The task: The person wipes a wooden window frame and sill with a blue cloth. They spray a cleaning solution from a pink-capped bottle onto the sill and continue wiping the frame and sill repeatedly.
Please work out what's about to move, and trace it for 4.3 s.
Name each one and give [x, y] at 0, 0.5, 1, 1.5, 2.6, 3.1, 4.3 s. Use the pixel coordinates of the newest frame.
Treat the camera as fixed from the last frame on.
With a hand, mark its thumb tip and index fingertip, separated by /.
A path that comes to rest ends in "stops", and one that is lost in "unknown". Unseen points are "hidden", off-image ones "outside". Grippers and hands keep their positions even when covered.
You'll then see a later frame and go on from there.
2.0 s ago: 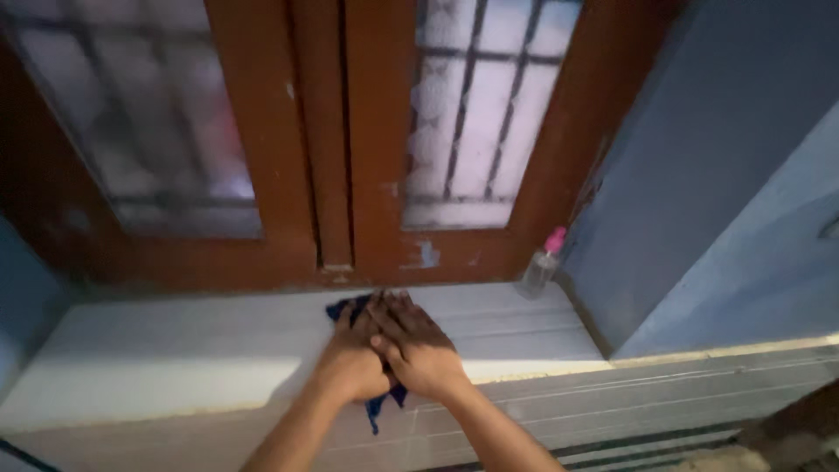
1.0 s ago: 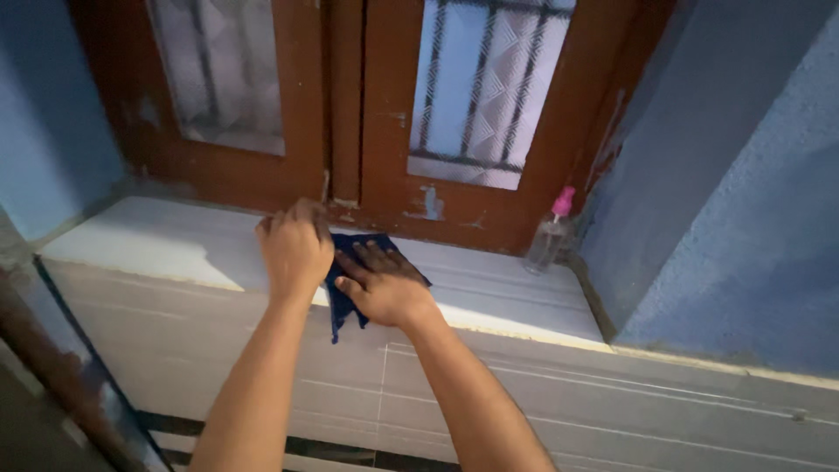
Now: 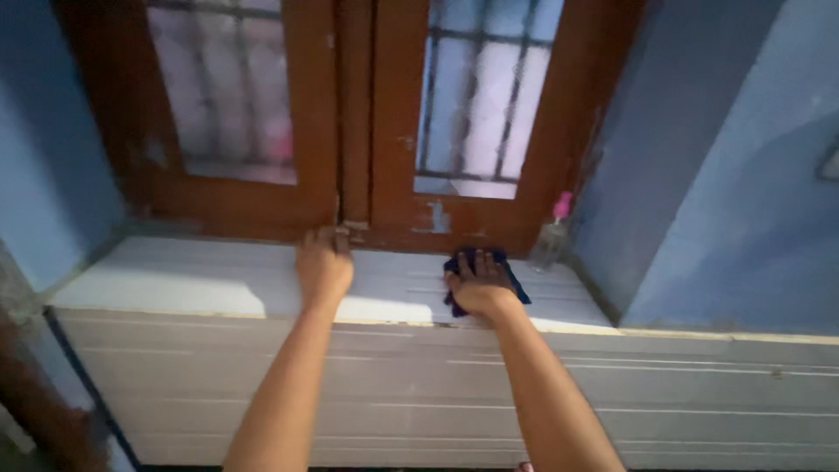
dark blue cloth: [482, 279] [291, 267] [261, 253] [140, 251] [347, 294] [559, 308] [523, 355]
left hand: [340, 230]/[341, 226] [203, 221]/[201, 218] [63, 209]/[89, 207] [54, 255]/[54, 228] [280, 252]/[275, 257] [381, 265]/[378, 267] [520, 298]/[517, 301]
right hand: [451, 272]/[463, 252] [277, 278]/[282, 255] [233, 254]/[250, 230] [98, 282]/[93, 280] [355, 325]/[331, 294] [549, 330]/[558, 306] [539, 373]/[540, 366]

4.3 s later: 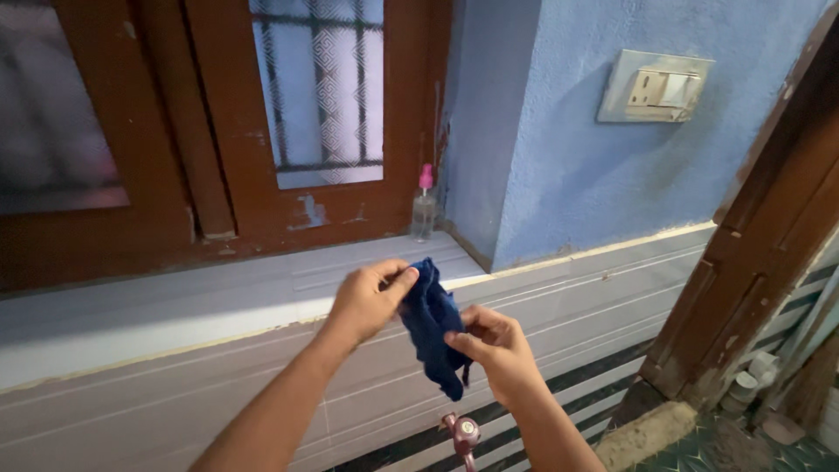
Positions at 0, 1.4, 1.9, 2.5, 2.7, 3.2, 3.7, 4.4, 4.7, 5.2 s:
dark blue cloth: [433, 325] [421, 359] [419, 349] [375, 279] [377, 287] [412, 298] [430, 276] [392, 276] [433, 269] [412, 263]
clear spray bottle with pink cap: [423, 206] [423, 206] [423, 206] [423, 206] [423, 206] [425, 199] [426, 177] [449, 207] stops
left hand: [418, 273]/[418, 277] [410, 309]/[399, 310] [393, 319]/[385, 282] [342, 240]/[332, 225] [316, 233]/[313, 224] [434, 208]/[409, 199] [442, 181]/[416, 172] [383, 200]/[370, 202] [251, 239]/[252, 238] [215, 260]/[218, 257]
right hand: [450, 337]/[449, 330] [451, 341]/[461, 300] [443, 328]/[444, 301] [393, 225]/[389, 203] [353, 275]/[354, 250] [398, 278]/[388, 270] [406, 258]/[413, 245] [357, 265]/[360, 247] [421, 271]/[422, 265] [420, 263]/[417, 242]

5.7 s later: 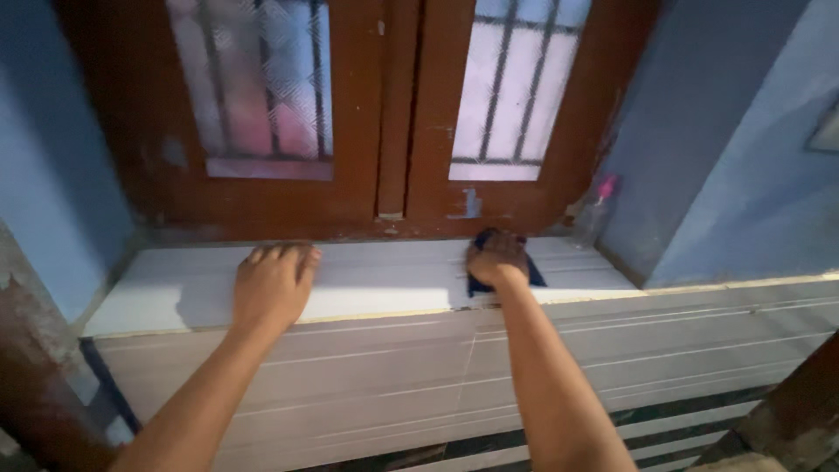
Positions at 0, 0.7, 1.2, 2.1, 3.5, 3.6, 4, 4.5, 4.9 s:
dark blue cloth: [502, 265] [268, 283] [167, 284] [325, 326] [500, 100] [472, 130] [462, 27] [449, 82] [441, 117]
left hand: [317, 252]/[306, 250] [141, 267]/[151, 254] [19, 336]/[50, 313] [154, 247]/[177, 246] [427, 134]/[422, 83] [426, 134]/[422, 84] [428, 131]/[414, 90] [419, 126]/[400, 102] [405, 123]/[383, 96]
right hand: [472, 245]/[495, 227] [223, 267]/[255, 251] [121, 281]/[136, 256] [321, 320]/[300, 307] [486, 100]/[510, 73] [460, 130]/[477, 102] [435, 29]/outside unknown

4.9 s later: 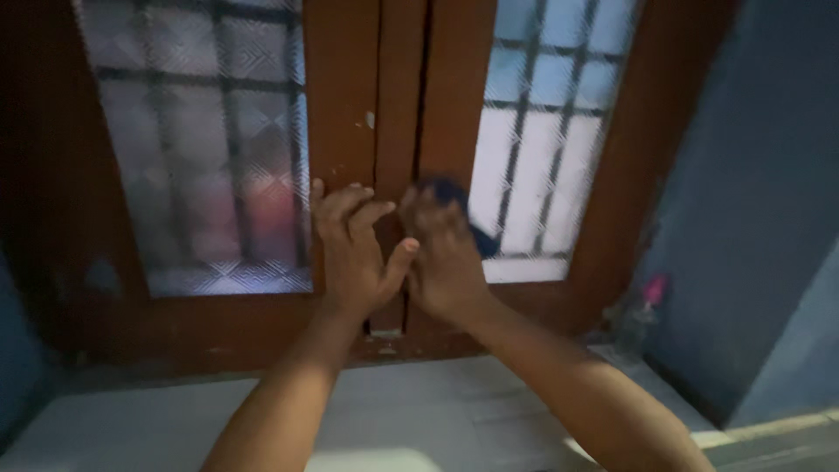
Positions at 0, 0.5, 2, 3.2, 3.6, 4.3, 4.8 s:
dark blue cloth: [456, 220] [533, 266] [529, 360] [454, 430] [536, 395] outside [505, 395]
left hand: [414, 238]/[384, 204] [438, 247]/[413, 216] [486, 319]/[479, 300] [473, 385]/[508, 323] [478, 400]/[527, 362] [414, 376]/[463, 361] [479, 330]/[457, 290]
right hand: [401, 258]/[406, 209] [540, 290]/[506, 273] [571, 295]/[557, 273] [533, 384]/[508, 356] [594, 377]/[644, 346] outside [593, 362]/[566, 328]

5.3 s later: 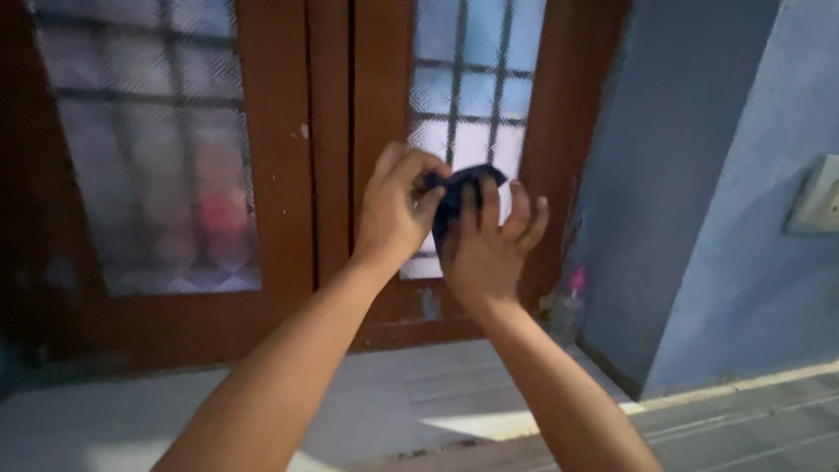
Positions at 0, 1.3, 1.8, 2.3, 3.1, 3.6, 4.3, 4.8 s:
dark blue cloth: [459, 203] [434, 169] [175, 231] [65, 5] [76, 65] outside outside outside
left hand: [437, 193]/[439, 173] [329, 186]/[309, 159] [67, 223]/[10, 189] [56, 222]/outside [54, 203]/outside [34, 196]/outside [59, 196]/[19, 160] [37, 197]/[36, 154]
right hand: [456, 230]/[468, 195] [444, 171]/[450, 136] [154, 270]/[148, 195] [40, 32]/outside [54, 91]/[25, 32] outside outside outside

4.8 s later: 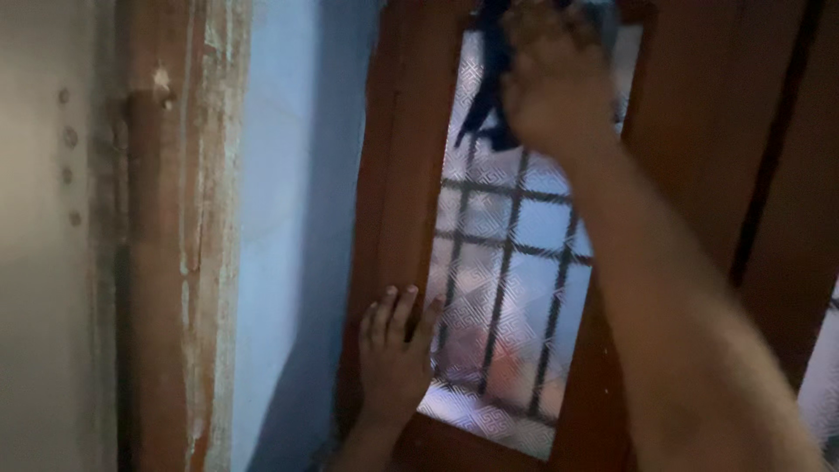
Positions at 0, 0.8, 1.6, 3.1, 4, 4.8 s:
dark blue cloth: [514, 72] [425, 324] outside outside outside outside
left hand: [422, 327]/[436, 296] [411, 334]/[392, 291] [385, 412]/[391, 401] outside outside outside
right hand: [508, 73]/[516, 14] [438, 361]/[436, 320] outside outside outside outside

